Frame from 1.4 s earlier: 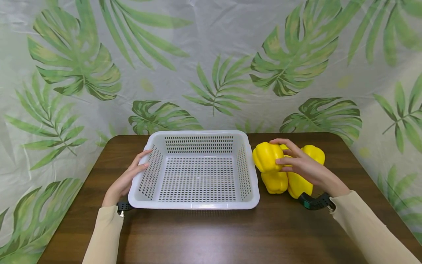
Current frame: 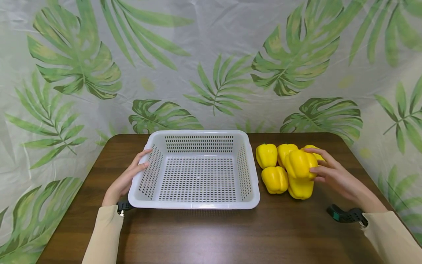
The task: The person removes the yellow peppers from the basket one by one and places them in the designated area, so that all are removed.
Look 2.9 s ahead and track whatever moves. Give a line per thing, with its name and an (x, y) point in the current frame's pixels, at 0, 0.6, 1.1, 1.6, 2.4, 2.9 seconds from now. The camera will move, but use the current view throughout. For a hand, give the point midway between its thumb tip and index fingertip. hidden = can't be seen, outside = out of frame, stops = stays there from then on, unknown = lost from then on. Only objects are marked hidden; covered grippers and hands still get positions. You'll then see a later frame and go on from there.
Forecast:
yellow bell pepper: (301, 165) (320, 171) (329, 177) (327, 184) stops
right hand: (309, 158) (329, 164) (339, 169) (333, 177) stops

